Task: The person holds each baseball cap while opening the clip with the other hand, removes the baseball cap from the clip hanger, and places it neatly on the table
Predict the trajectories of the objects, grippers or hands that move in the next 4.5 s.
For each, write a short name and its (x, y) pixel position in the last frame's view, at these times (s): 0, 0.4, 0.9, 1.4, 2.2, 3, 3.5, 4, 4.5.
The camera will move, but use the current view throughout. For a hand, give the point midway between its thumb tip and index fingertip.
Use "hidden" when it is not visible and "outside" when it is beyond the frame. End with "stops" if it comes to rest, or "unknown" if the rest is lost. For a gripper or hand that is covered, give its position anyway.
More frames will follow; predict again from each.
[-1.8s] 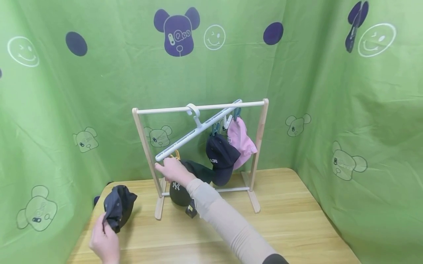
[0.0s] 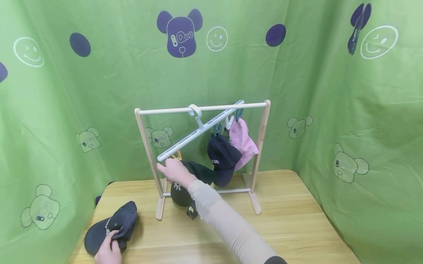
left hand: (127, 232) (130, 235) (131, 241) (133, 245) (135, 246) (135, 246) (137, 243) (142, 240) (140, 234)

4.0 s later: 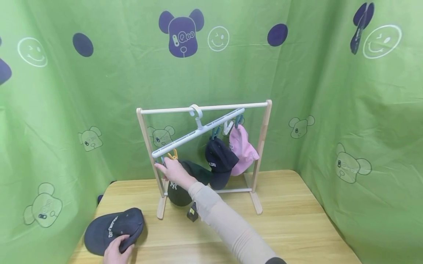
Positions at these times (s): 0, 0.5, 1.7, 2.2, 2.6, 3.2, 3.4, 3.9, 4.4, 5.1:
navy baseball cap with white lettering: (116, 228) (115, 228) (110, 236) stops
left hand: (143, 239) (141, 233) (149, 211) (151, 208) (153, 205) (157, 202) (158, 202) (162, 200) (164, 198) (168, 188)
right hand: (170, 167) (171, 166) (170, 164) (170, 163) (169, 163) (169, 162) (169, 162) (168, 163) (172, 156) (183, 145)

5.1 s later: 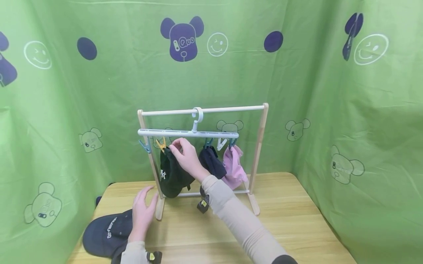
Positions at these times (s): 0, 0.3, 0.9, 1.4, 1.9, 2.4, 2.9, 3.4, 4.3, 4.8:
dark green NY baseball cap: (175, 174) (175, 174) (175, 174) (176, 171) (177, 168) (177, 169) (178, 175) (177, 181) (182, 184) (180, 187)
left hand: (167, 189) (171, 180) (175, 171) (177, 168) (179, 166) (179, 166) (180, 171) (179, 174) (178, 178) (174, 183)
right hand: (182, 145) (184, 144) (181, 141) (180, 140) (177, 139) (176, 140) (175, 144) (175, 152) (179, 155) (181, 155)

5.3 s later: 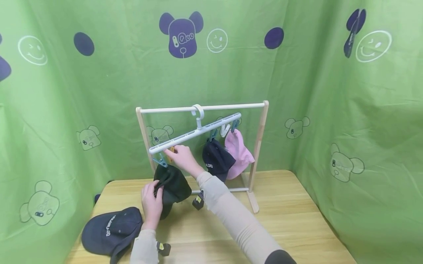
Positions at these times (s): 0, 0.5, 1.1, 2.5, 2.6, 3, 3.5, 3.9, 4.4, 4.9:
dark green NY baseball cap: (173, 187) (172, 187) (168, 192) (157, 197) (155, 197) (150, 199) (143, 203) (139, 206) (134, 207) (139, 212)
left hand: (172, 183) (172, 184) (168, 188) (156, 192) (154, 193) (148, 195) (141, 197) (136, 200) (131, 200) (137, 203)

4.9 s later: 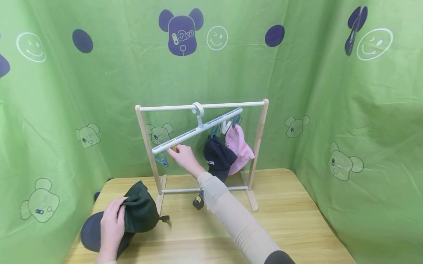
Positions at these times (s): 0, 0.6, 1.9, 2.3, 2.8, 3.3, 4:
dark green NY baseball cap: (139, 209) (145, 214) (150, 219) (152, 221) (153, 222) stops
left hand: (137, 200) (144, 202) (152, 208) (155, 209) (156, 211) (158, 211) (159, 214)

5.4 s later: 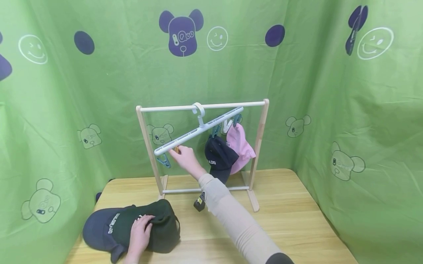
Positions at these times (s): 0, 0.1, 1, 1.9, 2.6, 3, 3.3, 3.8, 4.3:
left hand: (165, 218) (165, 218) (167, 219) (165, 217) (164, 213) (165, 210) (168, 208) (172, 205) (177, 203)

